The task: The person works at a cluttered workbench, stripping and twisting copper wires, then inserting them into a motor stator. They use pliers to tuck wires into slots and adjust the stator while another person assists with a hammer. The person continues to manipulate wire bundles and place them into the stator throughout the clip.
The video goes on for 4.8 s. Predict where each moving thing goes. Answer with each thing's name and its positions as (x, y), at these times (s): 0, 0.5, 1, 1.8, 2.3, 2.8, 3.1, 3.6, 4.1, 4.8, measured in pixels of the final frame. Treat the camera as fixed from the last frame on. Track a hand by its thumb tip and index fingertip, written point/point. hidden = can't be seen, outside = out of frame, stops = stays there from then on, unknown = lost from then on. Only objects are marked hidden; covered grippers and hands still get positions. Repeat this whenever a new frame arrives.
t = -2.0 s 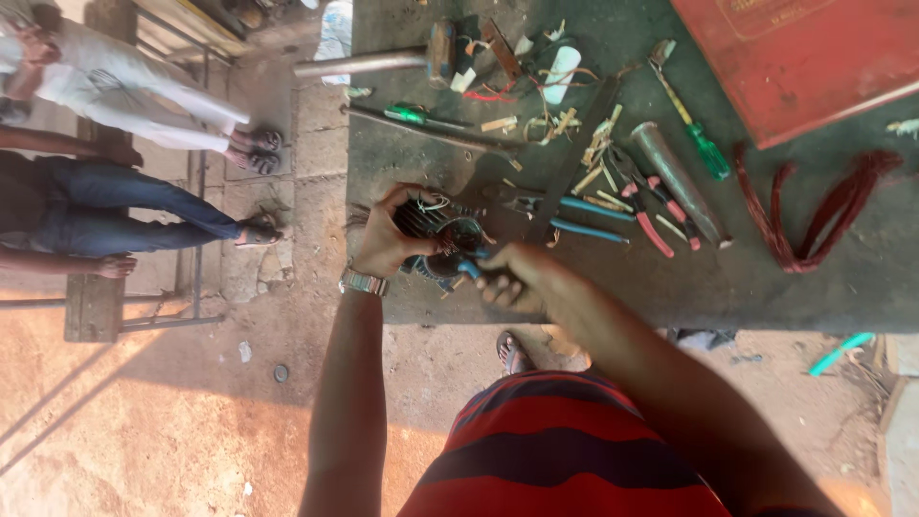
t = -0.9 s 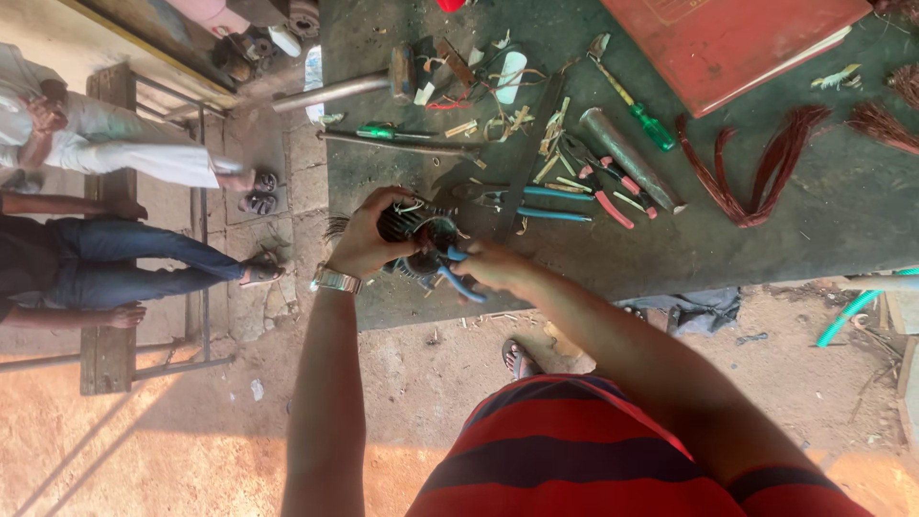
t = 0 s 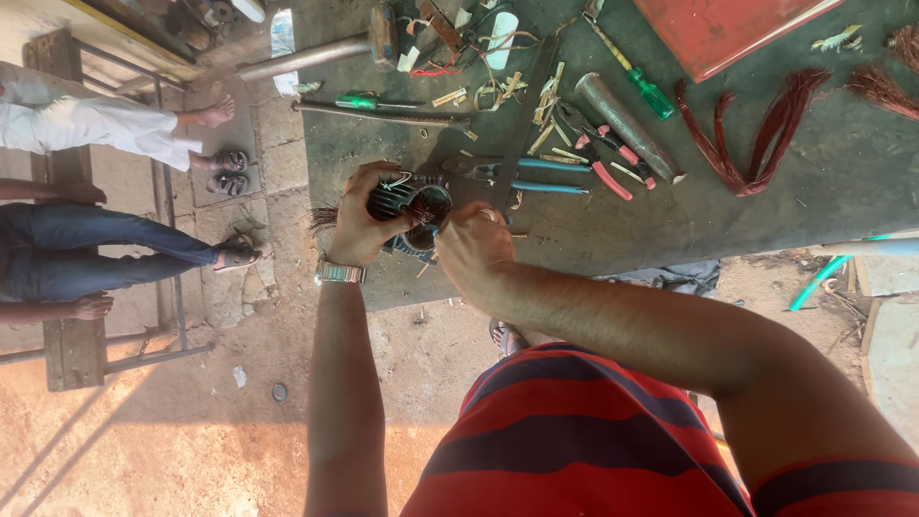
finned motor stator: (411, 211) (415, 210) (420, 205) (413, 217) (410, 217) (421, 220) (425, 215) (430, 210) (447, 201) (440, 209)
blue-handled long-nose pliers: (435, 234) (437, 235) (430, 228) (436, 234) (430, 246) (450, 252) (465, 248) (468, 242) (469, 242) (477, 246)
left hand: (414, 223)/(399, 178) (419, 222)/(406, 179) (423, 216)/(414, 174) (415, 224)/(409, 177) (414, 235)/(411, 183) (441, 254)/(425, 194) (452, 244)/(415, 165) (460, 239)/(424, 169) (469, 228)/(438, 155) (465, 248)/(438, 178)
right hand: (484, 242)/(479, 213) (495, 235)/(484, 207) (472, 255)/(471, 236) (445, 242)/(443, 253) (442, 266)/(425, 271) (455, 263)/(443, 272) (451, 268)/(451, 262) (484, 273)/(490, 235) (479, 260)/(506, 232) (472, 251)/(477, 257)

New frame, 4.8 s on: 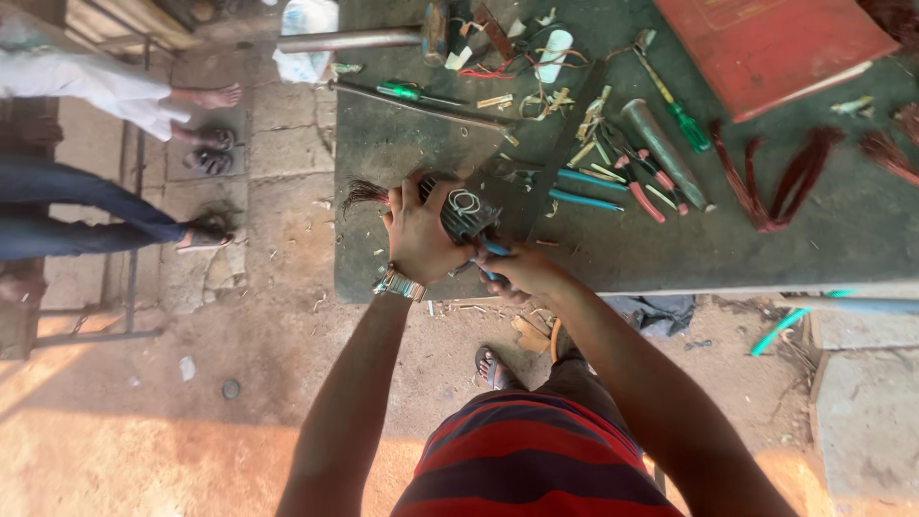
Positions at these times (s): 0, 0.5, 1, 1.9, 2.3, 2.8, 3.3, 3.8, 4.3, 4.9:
finned motor stator: (457, 213) (411, 219) (406, 222) (409, 205) (423, 232) (415, 270) (388, 260) (387, 253) (372, 229) (373, 235)
blue-handled long-nose pliers: (488, 254) (467, 270) (456, 266) (572, 177) stops
left hand: (475, 255)/(459, 182) (429, 251)/(397, 185) (408, 244)/(380, 183) (412, 219)/(378, 167) (413, 264)/(433, 196) (373, 277)/(447, 263) (354, 235)/(422, 256) (330, 267)/(405, 249) (404, 223)/(400, 197) (409, 227)/(405, 217)
right hand: (478, 260)/(480, 267) (460, 272)/(449, 292) (451, 281)/(461, 290) (506, 220)/(506, 195) (496, 201)/(487, 182) (471, 257)/(444, 243) (448, 275)/(456, 237) (447, 273)/(450, 234) (435, 244)/(415, 230) (405, 251)/(393, 228)

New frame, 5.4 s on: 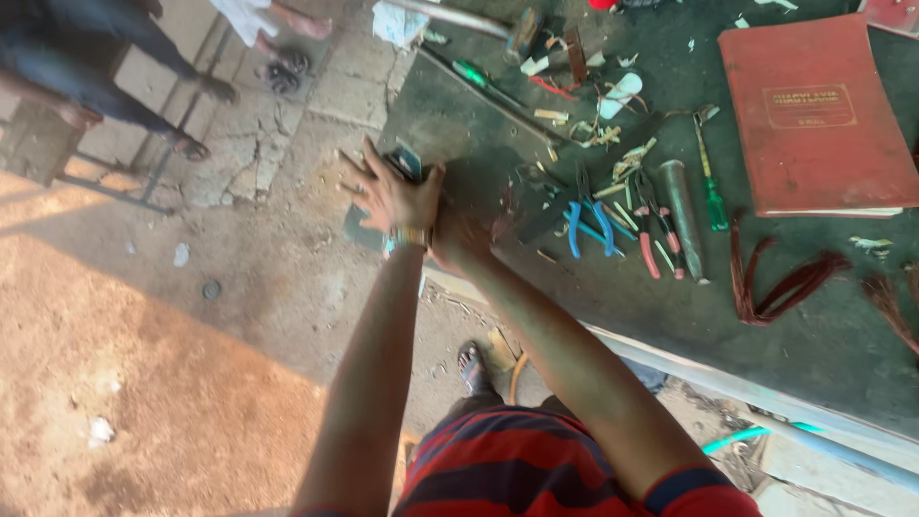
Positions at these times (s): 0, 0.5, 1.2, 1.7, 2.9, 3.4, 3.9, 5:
finned motor stator: (399, 184) (398, 186) (398, 185) (408, 193) (420, 185) (403, 198) stops
thin copper wire strand: hidden hidden hidden hidden (544, 242) (652, 257) (596, 289) (513, 320)
left hand: (441, 174)/(361, 137) (415, 170)/(371, 152) (425, 161)/(367, 149) (436, 129)/(388, 130) (451, 162)/(410, 120) (454, 203)/(428, 184) (569, 262)/(574, 251) (475, 296)/(470, 293)
right hand: (426, 220)/(434, 194) (417, 220)/(418, 214) (423, 233)/(429, 210) (435, 217)/(441, 204) (552, 258)/(554, 257) (669, 279)/(661, 277) (618, 315)/(617, 313) (566, 356)/(551, 349)

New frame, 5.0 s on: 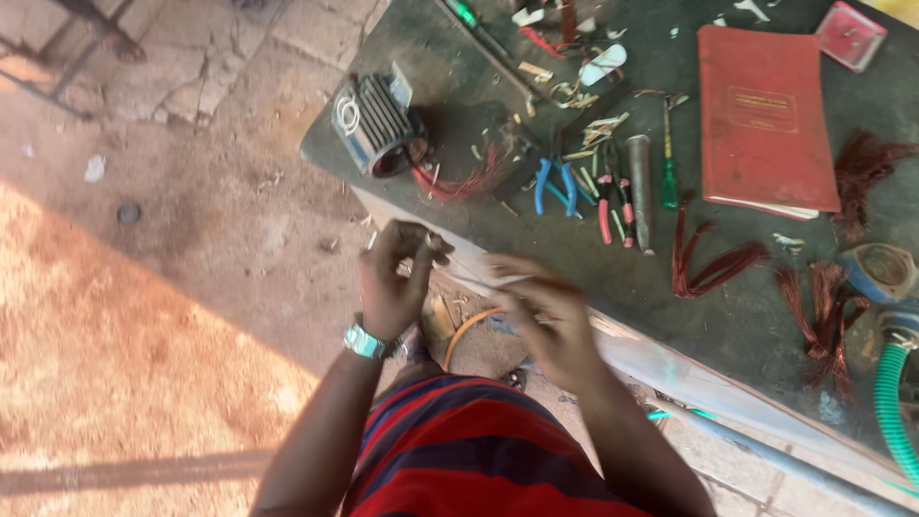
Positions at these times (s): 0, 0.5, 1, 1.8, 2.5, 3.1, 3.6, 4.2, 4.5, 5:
thin copper wire strand: (468, 269) (493, 270) (485, 286) (490, 256) (436, 237) (439, 208) (433, 137) (446, 131) (456, 130) (452, 137)
left hand: (432, 242)/(428, 239) (401, 233)/(385, 198) (468, 275)/(470, 265) (457, 261)/(492, 241) (402, 195)/(416, 226) (391, 116)/(399, 142) (382, 77)/(397, 103) (389, 65)/(410, 90) (402, 68)/(423, 100) (397, 72)/(416, 100)
right hand: (515, 305)/(501, 298) (517, 295)/(504, 309) (512, 304)/(504, 310) (508, 285)/(498, 292) (449, 264)/(440, 280) (480, 262)/(466, 286) (513, 220)/(512, 182) (493, 200)/(495, 197) (510, 185)/(513, 177) (501, 205)/(500, 184)

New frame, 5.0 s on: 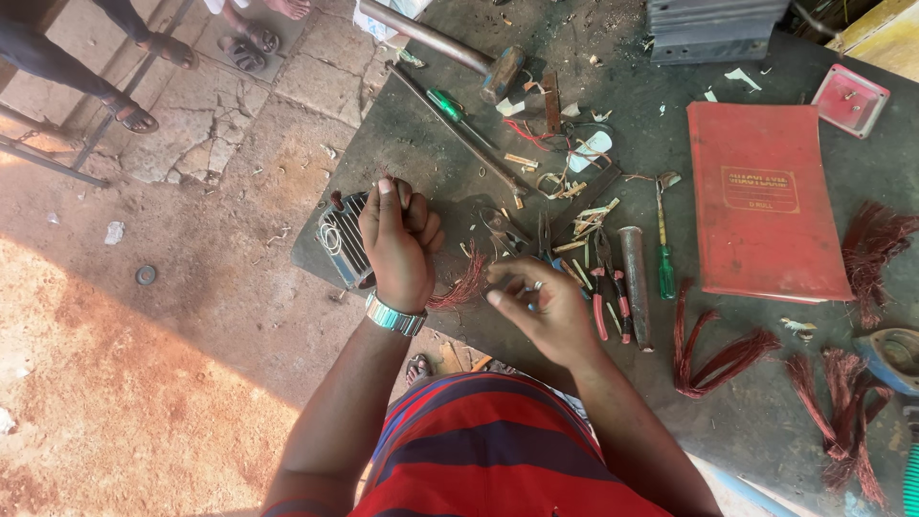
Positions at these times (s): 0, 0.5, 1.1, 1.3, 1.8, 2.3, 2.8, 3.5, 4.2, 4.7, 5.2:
thin copper wire strand: (441, 238) (457, 256) (416, 262) (416, 267) (426, 284) (407, 270) (416, 272) (475, 290) (482, 298) (467, 296) (460, 159)
left hand: (383, 182)/(404, 206) (420, 210)/(436, 238) (354, 198)/(373, 228) (352, 203)/(374, 230) (369, 205)/(389, 229) (328, 199)/(357, 225) (363, 207)/(387, 233) (483, 275)/(485, 276) (486, 290)/(498, 301) (465, 222)/(448, 238) (413, 117)/(431, 115)
right hand: (495, 297)/(493, 276) (510, 297)/(508, 302) (530, 303)/(524, 310) (511, 312)/(500, 304) (496, 314)/(491, 324) (500, 314)/(499, 324) (509, 308)/(511, 281) (491, 271)/(487, 259) (505, 273)/(489, 254) (479, 290)/(468, 286) (500, 175)/(491, 187)

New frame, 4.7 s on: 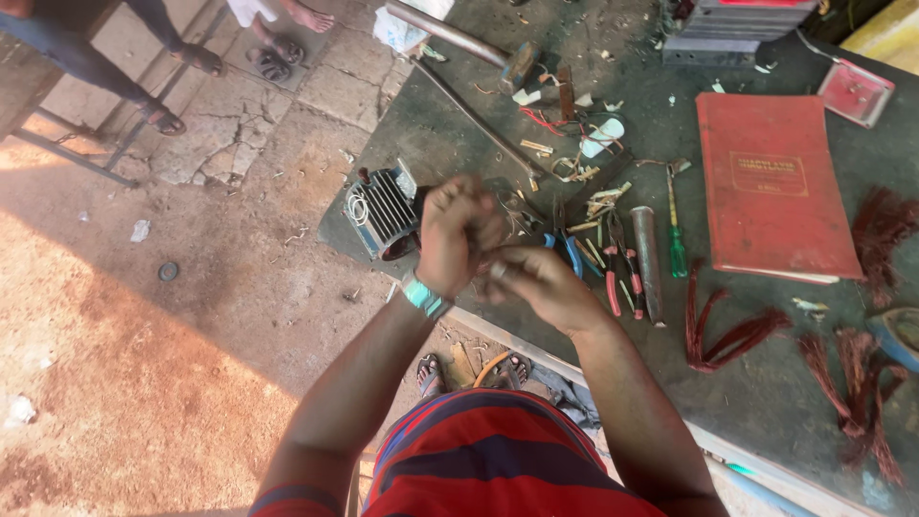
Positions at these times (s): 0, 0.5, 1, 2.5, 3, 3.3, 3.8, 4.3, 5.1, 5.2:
finned motor stator: (385, 213) (385, 213) (392, 200) (414, 180) (409, 189) (387, 181) (400, 181) (412, 184) (393, 182) (386, 179)
blue-handled long-nose pliers: (560, 237) (560, 237) (560, 237) (560, 237) (556, 240) (574, 245) (437, 278) (447, 238) (436, 238) (441, 242)
thin copper wire strand: (485, 251) (478, 133) (462, 148) stops
left hand: (481, 199)/(465, 214) (433, 104)/(449, 104) (408, 262)/(387, 184) (462, 195)/(455, 158) (447, 218)/(445, 179) (421, 193)/(422, 152) (439, 196)/(437, 155) (460, 201)/(457, 162) (433, 187)/(431, 148) (424, 177)/(424, 144)
right hand: (494, 266)/(483, 264) (514, 160)/(506, 173) (494, 167)/(503, 162) (447, 210)/(442, 208) (557, 238)/(569, 224) (579, 254)/(595, 234) (447, 287)/(434, 284) (456, 256)/(463, 271) (449, 261)/(460, 245) (456, 264)/(471, 236)

